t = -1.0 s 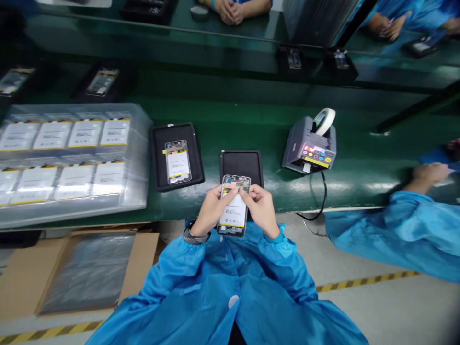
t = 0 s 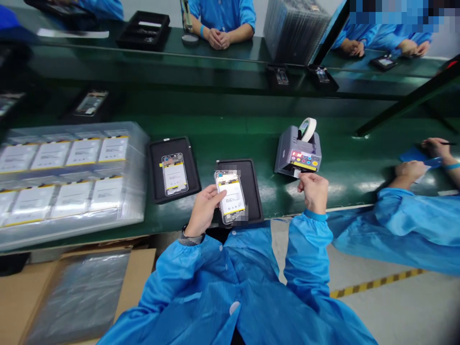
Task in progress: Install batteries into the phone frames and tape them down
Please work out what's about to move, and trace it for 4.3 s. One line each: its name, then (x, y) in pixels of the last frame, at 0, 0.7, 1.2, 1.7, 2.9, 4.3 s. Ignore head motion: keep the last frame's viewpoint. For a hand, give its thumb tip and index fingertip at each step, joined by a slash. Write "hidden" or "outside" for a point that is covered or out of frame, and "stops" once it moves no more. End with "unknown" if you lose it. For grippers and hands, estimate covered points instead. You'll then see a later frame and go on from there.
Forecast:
phone frame with white battery: (231, 196) (233, 185) (232, 184) (232, 185) (231, 191) (237, 174)
small piece of white tape: (297, 173) (242, 204) (241, 203) (241, 204) hidden hidden
left hand: (229, 192)/(226, 187) (230, 182)/(227, 177) (229, 181)/(226, 176) (229, 183)/(226, 178) (235, 187)/(229, 181) (238, 204)/(242, 181)
right hand: (300, 175)/(300, 178) (241, 202)/(245, 205) (242, 201)/(245, 205) (240, 203)/(246, 206) (240, 199)/(241, 201) (272, 203)/(269, 203)

